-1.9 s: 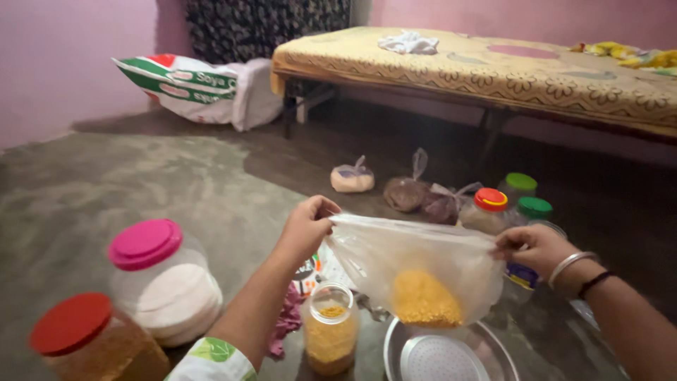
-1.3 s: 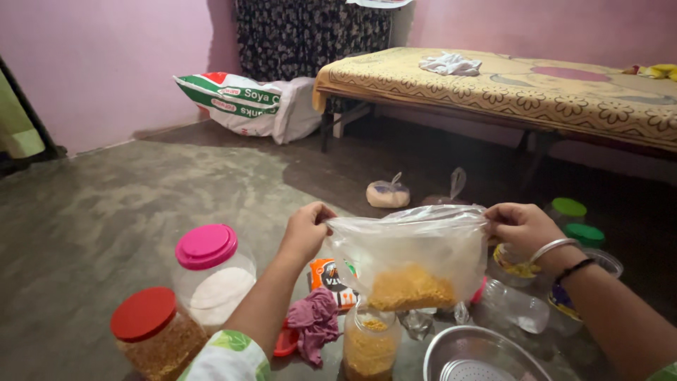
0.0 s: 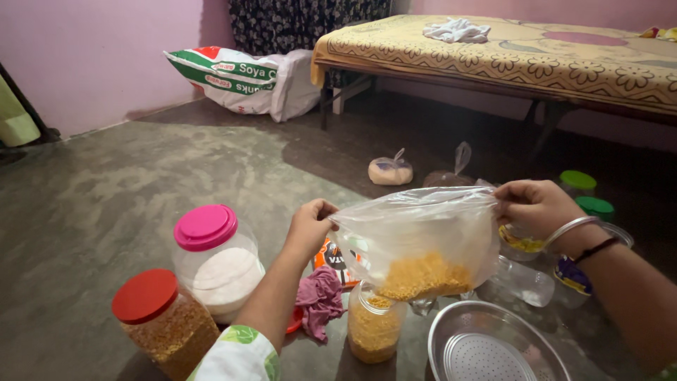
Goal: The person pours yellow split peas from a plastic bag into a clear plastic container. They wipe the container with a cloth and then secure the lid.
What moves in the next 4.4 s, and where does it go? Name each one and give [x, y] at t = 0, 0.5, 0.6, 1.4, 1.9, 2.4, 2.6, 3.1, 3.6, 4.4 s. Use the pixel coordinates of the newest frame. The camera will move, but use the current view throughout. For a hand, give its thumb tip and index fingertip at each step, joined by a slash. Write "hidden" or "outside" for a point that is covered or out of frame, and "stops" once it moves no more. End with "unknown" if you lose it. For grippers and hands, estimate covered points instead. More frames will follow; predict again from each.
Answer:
clear plastic bag: [420, 241] [416, 239] [416, 238] [417, 236] [420, 237] [412, 234] [409, 234] [396, 236] [383, 239] [368, 240]
left hand: [331, 221]/[338, 214] [333, 226]/[336, 220] [334, 226]/[336, 221] [336, 232]/[339, 225] [336, 238]/[338, 229] [328, 242]/[331, 235] [324, 245]/[329, 236] [317, 256]/[322, 249] [313, 268]/[318, 259] [310, 273]/[311, 266]
right hand: [501, 206]/[491, 200] [494, 202]/[486, 197] [492, 201]/[484, 196] [495, 196]/[488, 190] [489, 192]/[483, 186] [475, 183]/[470, 178] [468, 182]/[464, 179] [442, 177]/[435, 172] [411, 181]/[400, 168] [392, 189]/[380, 183]

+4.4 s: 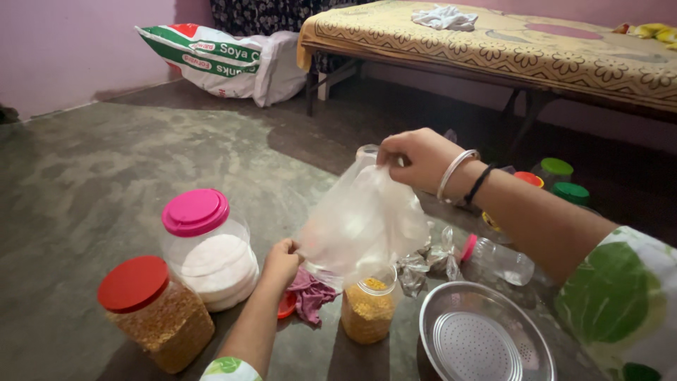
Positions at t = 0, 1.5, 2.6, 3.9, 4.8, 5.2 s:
clear plastic bag: [362, 224] [491, 306] stops
clear plastic jar of yellow split peas: [368, 306] [367, 301] [350, 276] [339, 271] [350, 275] [350, 273]
left hand: [302, 259]/[303, 252] [333, 239]/[336, 245] [322, 278]/[326, 276] [308, 274]/[322, 280] [315, 276]/[332, 281] [307, 283]/[329, 286]
right hand: [392, 171]/[380, 165] [351, 294]/[380, 249] [364, 282]/[343, 236] [331, 267]/[355, 227] [349, 281]/[366, 238] [353, 272]/[364, 234]

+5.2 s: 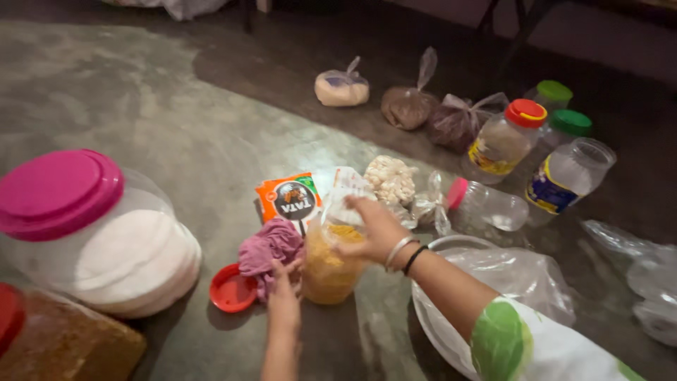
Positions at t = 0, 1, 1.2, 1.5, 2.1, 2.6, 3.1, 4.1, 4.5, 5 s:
clear plastic jar of yellow split peas: [333, 259] [345, 278] [347, 280] [348, 279] [347, 277] [344, 276] [342, 263] [332, 265] [350, 266] [337, 260]
left hand: [274, 268]/[302, 264] [303, 263]/[319, 260] [299, 263]/[316, 256] [301, 263]/[316, 256] [299, 261]/[317, 254] [298, 260]/[311, 257] [296, 262]/[308, 257] [288, 265]/[305, 266] [276, 260]/[298, 258] [285, 260]/[302, 259]
right hand: [336, 256]/[346, 203] [366, 262]/[354, 260] [354, 265]/[350, 265] [361, 276]/[357, 276] [344, 271]/[334, 272] [333, 272]/[358, 214] [346, 261]/[333, 215] [330, 266]/[349, 209] [348, 261]/[374, 214] [335, 248]/[365, 204]

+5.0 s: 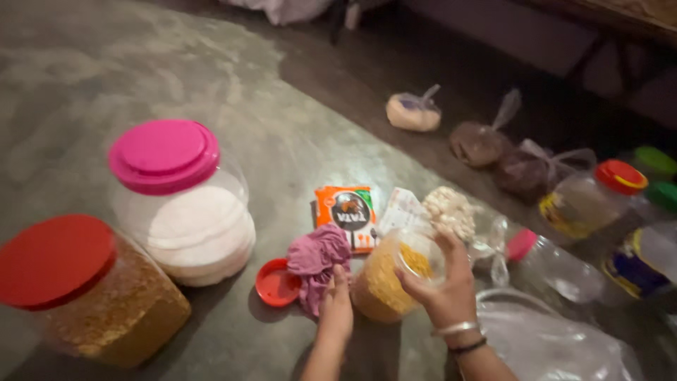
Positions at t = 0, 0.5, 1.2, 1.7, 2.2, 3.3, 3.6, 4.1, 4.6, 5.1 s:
pink cloth: [316, 260] [316, 260] [317, 239] [321, 230] [300, 235] [284, 237] [331, 237] [308, 222] [331, 300] [383, 306]
small red lid with yellow handle: [278, 283] [278, 283] [278, 283] [285, 270] hidden hidden [297, 257] [297, 259] [304, 285] [302, 281]
left hand: [337, 262]/[349, 264] [340, 260]/[341, 259] [298, 253]/[291, 246] [303, 298]/[289, 278] [284, 237]/[287, 221] [291, 242]/[295, 226] [249, 243]/[268, 233] [260, 241]/[290, 230] [291, 245]/[328, 246] [314, 263]/[288, 256]
right hand: [395, 262]/[434, 224] [394, 287]/[415, 226] [312, 268]/[317, 242] [340, 240]/[340, 217] [319, 249]/[320, 203] [289, 225]/[291, 205] [315, 211]/[301, 211] [319, 235]/[323, 200] [342, 336]/[335, 328] [394, 284]/[379, 267]

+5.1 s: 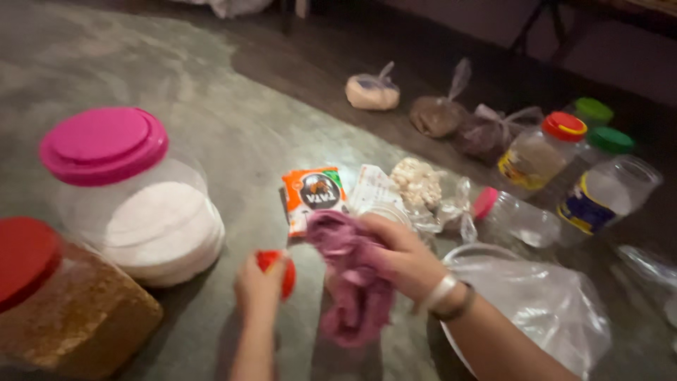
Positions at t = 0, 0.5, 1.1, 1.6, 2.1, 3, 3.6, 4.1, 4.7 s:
clear plastic jar of yellow split peas: [379, 228] [379, 228] [374, 246] [386, 244] [392, 240] [387, 248] [395, 235] [391, 247] [384, 236]
pink cloth: [351, 275] [467, 254] [398, 242] [392, 213] [412, 243] [408, 227] [414, 236] [408, 233] [409, 231]
small red lid with yellow handle: [275, 273] [276, 296] stops
left hand: [285, 254]/[259, 252] [363, 255]/[322, 212] [380, 245]/[345, 208] [366, 244]/[369, 213] [380, 231]/[352, 215] [380, 234]/[343, 222] [370, 215]/[372, 207] [393, 237]/[343, 217] [363, 214]/[360, 202]
right hand: [359, 253]/[344, 240] [491, 220]/[464, 212] [392, 217]/[362, 219] [384, 195]/[362, 201] [428, 223]/[404, 210] [391, 206]/[372, 205] [399, 208]/[375, 200] [404, 205]/[383, 200] [384, 196]/[359, 200]

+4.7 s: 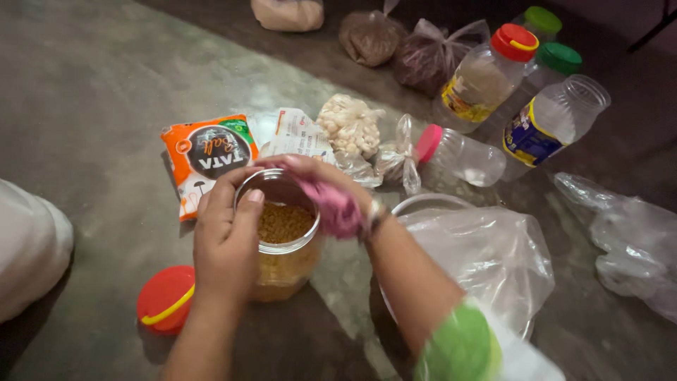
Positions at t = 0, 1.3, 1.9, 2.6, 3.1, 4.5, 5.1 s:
clear plastic jar of yellow split peas: [278, 233] [286, 231] [275, 243] [254, 285] [307, 234] [294, 275] [229, 283]
pink cloth: [330, 203] [327, 183] [306, 287] [204, 237] [254, 243] [269, 229] [217, 235]
left hand: [255, 195]/[254, 175] [265, 201]/[265, 175] [250, 224]/[242, 195] [179, 199]/[186, 167] [249, 226]/[266, 222] [255, 210]/[273, 210] [282, 243]/[238, 203]
right hand: [291, 160]/[261, 165] [277, 150]/[252, 167] [330, 267]/[314, 264] [242, 200]/[247, 179] [330, 183]/[326, 173] [315, 289]/[307, 215] [269, 172]/[287, 166]

